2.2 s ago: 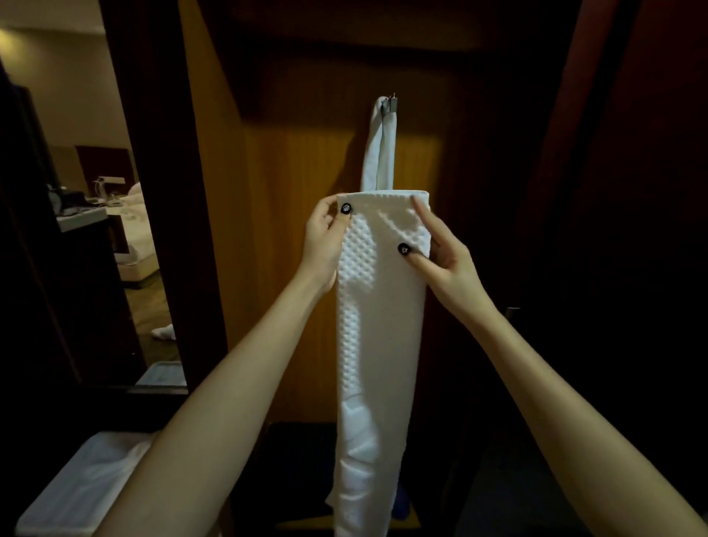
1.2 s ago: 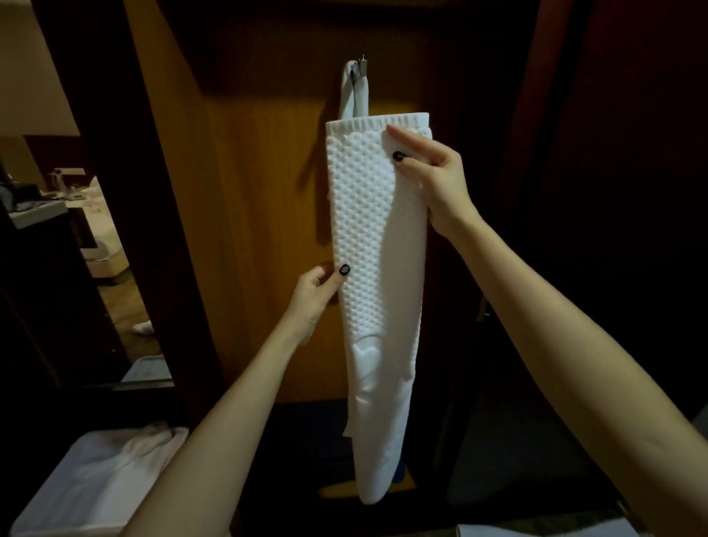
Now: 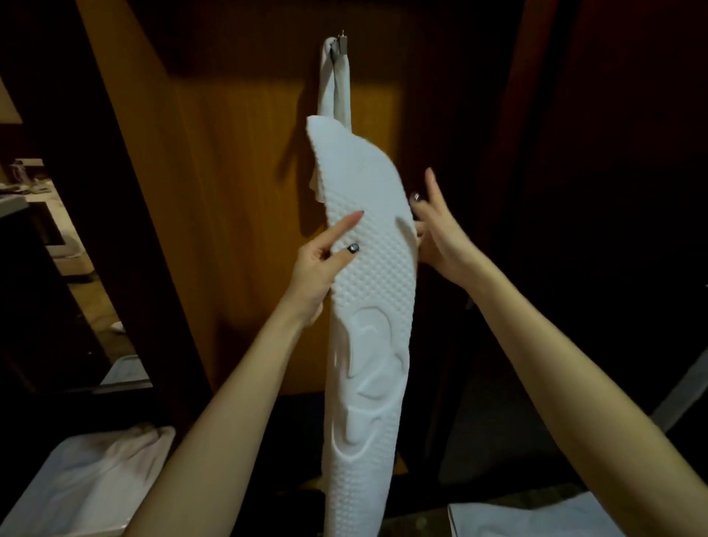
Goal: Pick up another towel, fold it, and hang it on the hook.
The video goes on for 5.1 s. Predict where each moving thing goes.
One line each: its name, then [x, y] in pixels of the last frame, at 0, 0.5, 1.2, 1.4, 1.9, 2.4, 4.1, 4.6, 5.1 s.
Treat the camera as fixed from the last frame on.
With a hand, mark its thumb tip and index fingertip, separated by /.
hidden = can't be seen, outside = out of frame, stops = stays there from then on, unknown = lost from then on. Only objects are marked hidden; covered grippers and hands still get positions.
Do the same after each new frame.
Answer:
white textured embossed towel: [368, 327] [365, 319] [367, 291] [369, 296] [366, 296] [357, 276] [292, 56] [310, 112] [315, 105]
left hand: [358, 248]/[363, 216] [344, 219]/[324, 204] [368, 282]/[340, 299] [380, 291]/[358, 301] [365, 300]/[349, 292] [332, 285]/[320, 267] unknown
right hand: [404, 201]/[429, 174] [394, 210]/[402, 172] [404, 165]/[404, 137] [406, 167]/[403, 141] [413, 163]/[414, 139] [430, 163]/[437, 137] [410, 17]/[402, 38] [364, 117]/[372, 106] [355, 146]/[376, 122]

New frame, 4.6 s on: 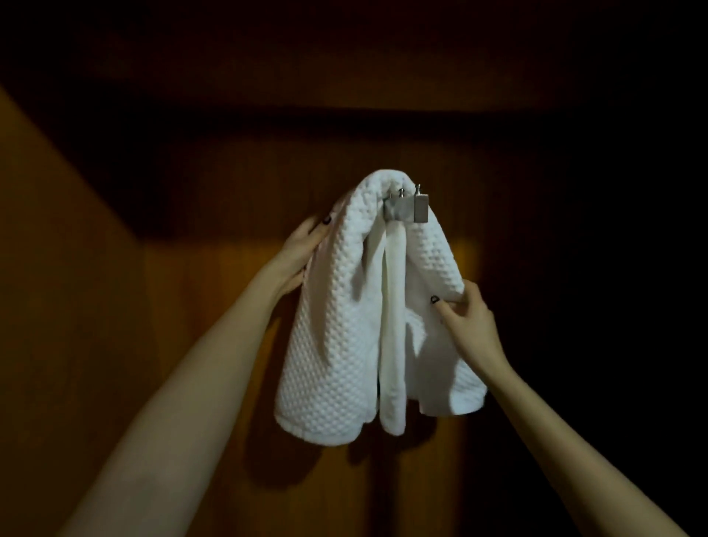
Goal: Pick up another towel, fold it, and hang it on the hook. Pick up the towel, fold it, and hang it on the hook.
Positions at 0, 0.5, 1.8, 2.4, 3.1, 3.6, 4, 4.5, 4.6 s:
white textured embossed towel: [348, 299] [359, 297] [356, 304] [354, 311] [378, 463] stops
left hand: [337, 222]/[333, 221] [368, 316]/[332, 262] [381, 393]/[391, 370] [341, 399]/[312, 387] outside unknown
right hand: [436, 299]/[446, 280] [419, 338]/[450, 298] [422, 391]/[422, 357] [404, 408]/[407, 375] outside outside outside outside outside

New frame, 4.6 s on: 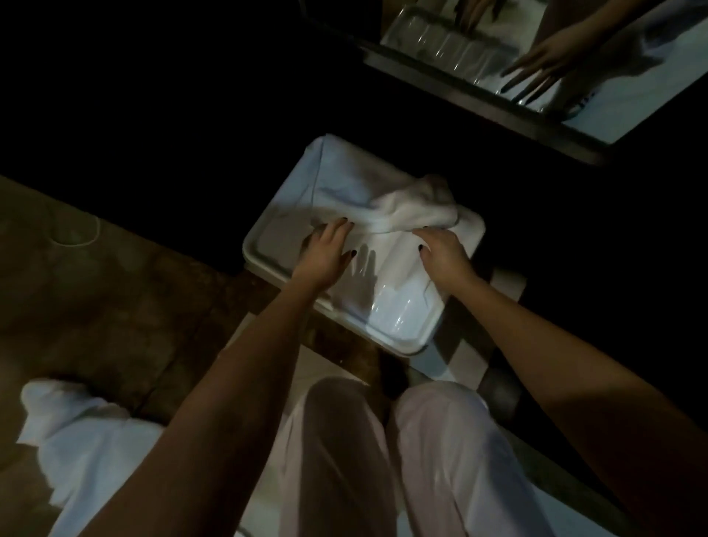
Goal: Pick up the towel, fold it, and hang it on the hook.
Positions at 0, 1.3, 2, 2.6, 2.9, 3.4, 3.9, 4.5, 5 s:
small white washcloth: [387, 199] [391, 302] hidden hidden hidden hidden hidden hidden hidden
left hand: [352, 251]/[346, 222] [75, 117]/[111, 125] unknown
right hand: [423, 248]/[415, 231] [704, 200]/[656, 219] unknown

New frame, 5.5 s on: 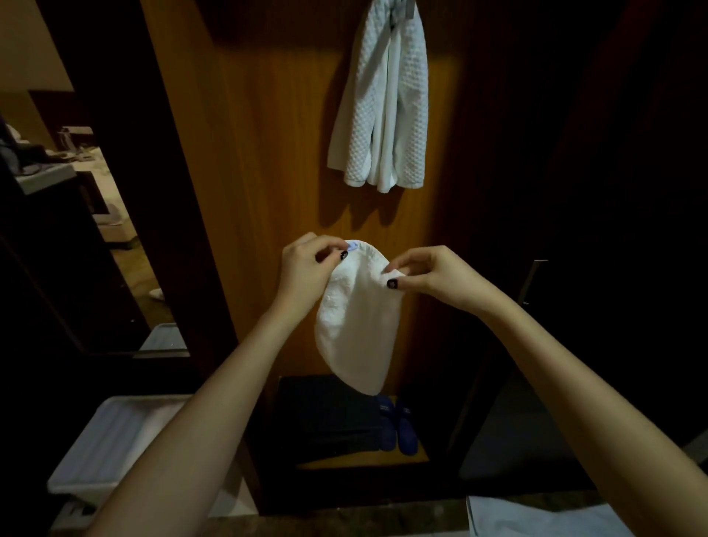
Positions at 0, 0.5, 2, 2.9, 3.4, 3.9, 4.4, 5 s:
small white washcloth: [360, 316] [363, 341] [349, 321] [367, 275] [404, 251] [408, 269] [418, 274] [428, 247]
left hand: [336, 249]/[343, 243] [343, 248]/[349, 235] [336, 243]/[333, 229] [372, 231]/[340, 208] [378, 318]/[365, 309] [391, 316]/[387, 311] [413, 301]/[407, 289] [388, 315]/[377, 294]
right hand: [389, 284]/[382, 273] [371, 273]/[374, 269] [356, 254]/[372, 252] [384, 217]/[378, 212] [421, 204]/[420, 200] [417, 221]/[409, 214] [415, 208]/[408, 206] [445, 191]/[440, 185]

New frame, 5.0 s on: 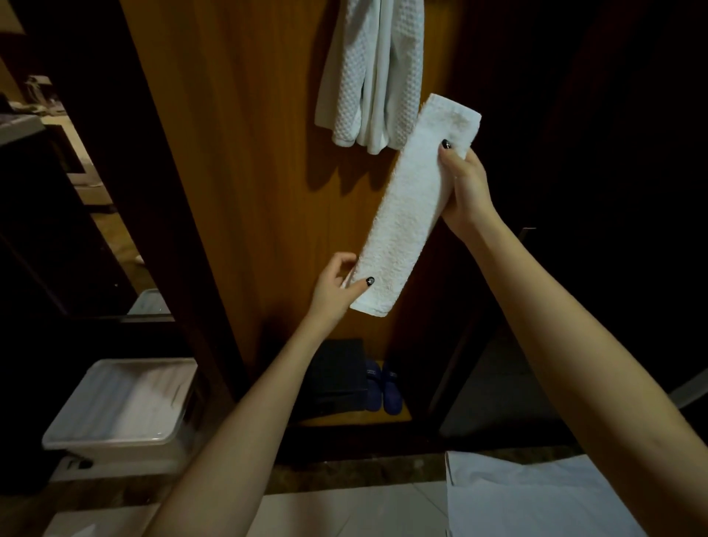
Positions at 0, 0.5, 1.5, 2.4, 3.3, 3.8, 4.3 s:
small white washcloth: [413, 207] [401, 195] [365, 50] outside outside outside hidden
left hand: [372, 280]/[361, 258] [358, 265]/[355, 290] [290, 53]/[281, 42] outside outside [316, 89]/[308, 83] [99, 413]/[86, 388]
right hand: [434, 149]/[430, 143] [428, 138]/[423, 132] [475, 35]/outside outside [422, 1]/[415, 16] [360, 107]/[361, 109] [163, 372]/[163, 352]

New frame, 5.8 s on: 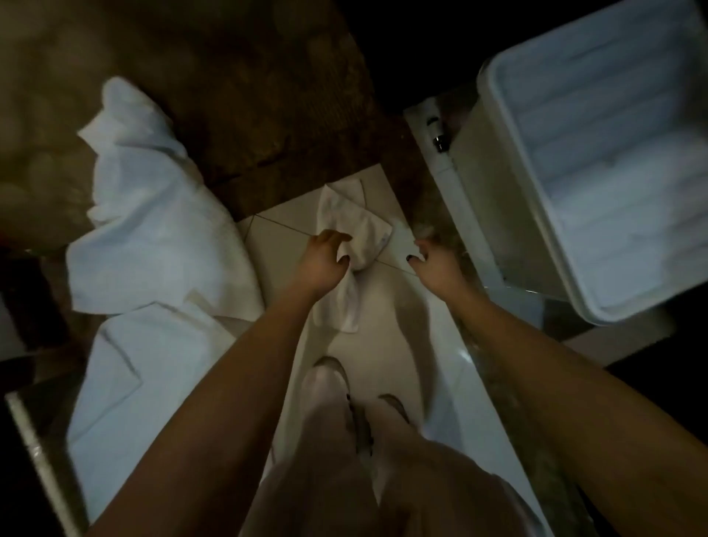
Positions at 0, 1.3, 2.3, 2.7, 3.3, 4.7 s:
small white washcloth: [348, 244] [509, 219] hidden hidden hidden hidden
left hand: [345, 257]/[346, 237] [377, 226]/[367, 212] unknown
right hand: [406, 258]/[413, 245] [655, 215]/[664, 242] unknown

